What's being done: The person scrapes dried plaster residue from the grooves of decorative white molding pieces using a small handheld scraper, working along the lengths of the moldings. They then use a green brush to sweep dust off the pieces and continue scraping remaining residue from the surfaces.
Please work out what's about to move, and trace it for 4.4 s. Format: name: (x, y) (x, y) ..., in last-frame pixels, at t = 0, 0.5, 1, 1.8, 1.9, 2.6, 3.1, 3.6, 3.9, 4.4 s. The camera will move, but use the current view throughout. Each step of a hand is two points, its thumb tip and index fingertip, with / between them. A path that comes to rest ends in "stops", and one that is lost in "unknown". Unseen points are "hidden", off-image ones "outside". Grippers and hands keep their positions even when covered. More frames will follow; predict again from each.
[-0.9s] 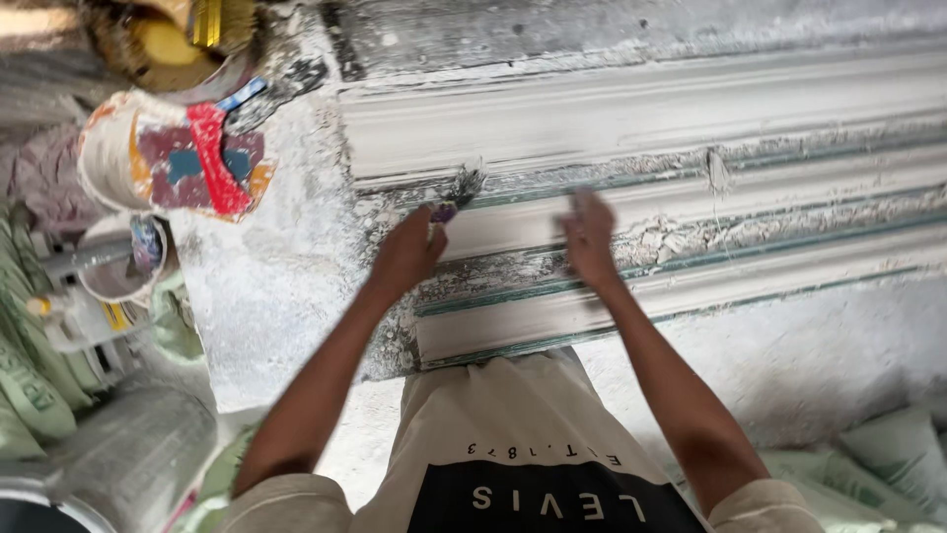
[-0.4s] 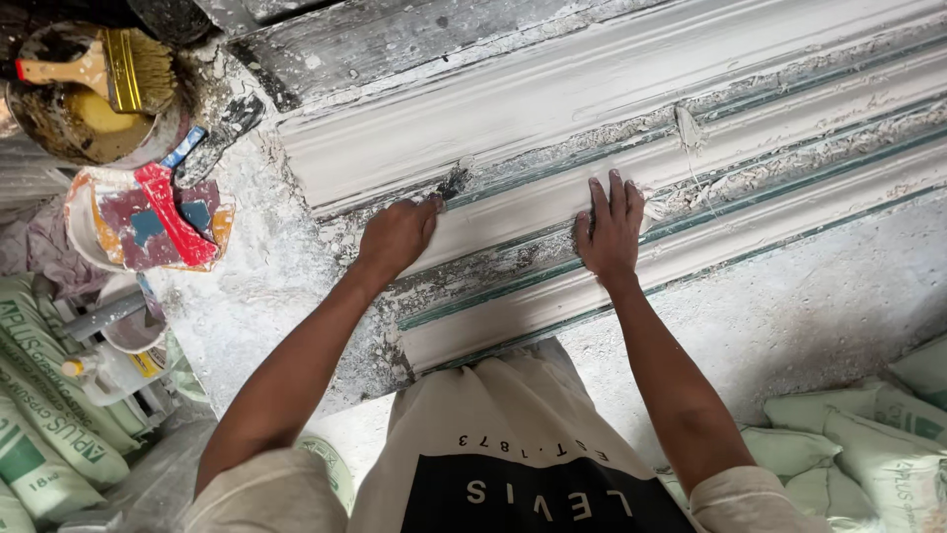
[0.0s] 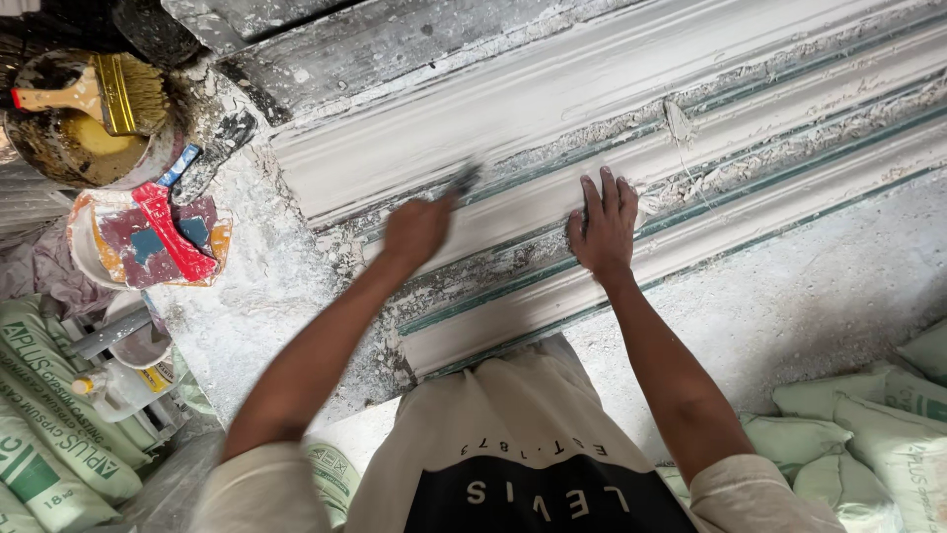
small handheld metal scraper: (462, 184) (425, 200) (529, 152) (558, 142) (617, 117) (751, 69) (789, 44) (810, 36) (903, 0) outside
left hand: (450, 206)/(454, 200) (425, 223)/(426, 219) (518, 177)/(522, 171) (559, 174)/(559, 155) (608, 148)/(606, 132) (726, 101)/(728, 93) (773, 77)/(770, 65) (805, 62)/(798, 49) (880, 29)/(878, 18) (889, 30)/(876, 26)
right hand: (579, 215)/(586, 180) (581, 214)/(586, 181) (578, 217)/(582, 183) (732, 131)/(741, 99) (730, 130)/(739, 99) (749, 147)/(764, 115) (728, 158)/(749, 120) outside (944, 67)/outside (935, 75)/outside

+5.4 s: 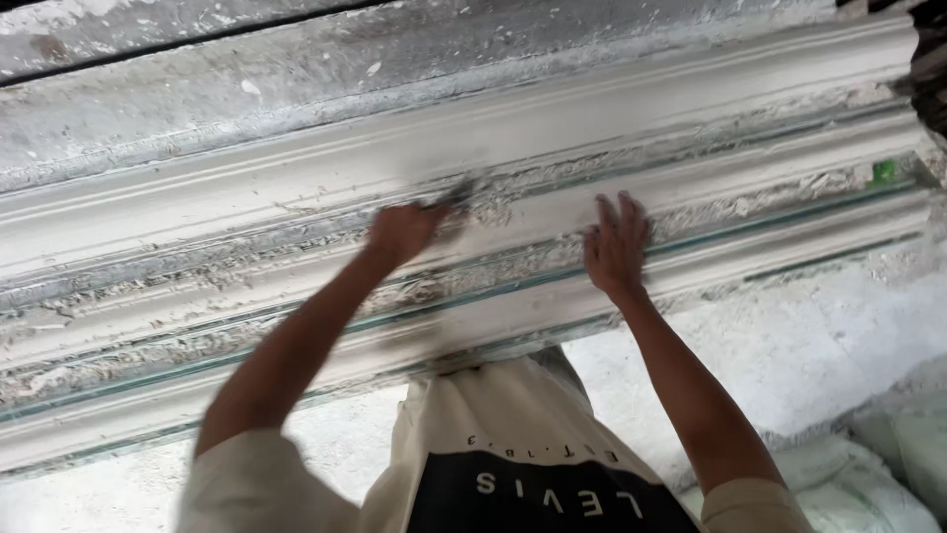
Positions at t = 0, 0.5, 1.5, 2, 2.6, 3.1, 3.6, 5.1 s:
small handheld metal scraper: (456, 195) (507, 178) (590, 169) (631, 158) (645, 148) (662, 139) (682, 139) (835, 98)
left hand: (432, 223)/(441, 208) (489, 210)/(495, 192) (571, 190)/(575, 181) (601, 183)/(611, 172) (640, 171)/(645, 160) (644, 163)/(645, 154) (664, 161)/(661, 154) (819, 128)/(823, 119)
right hand: (594, 227)/(606, 195) (656, 179)/(666, 149) (659, 178)/(683, 144) (658, 179)/(677, 147) (780, 171)/(791, 142) (795, 177)/(812, 145) (798, 181)/(812, 151) (812, 187)/(829, 157)

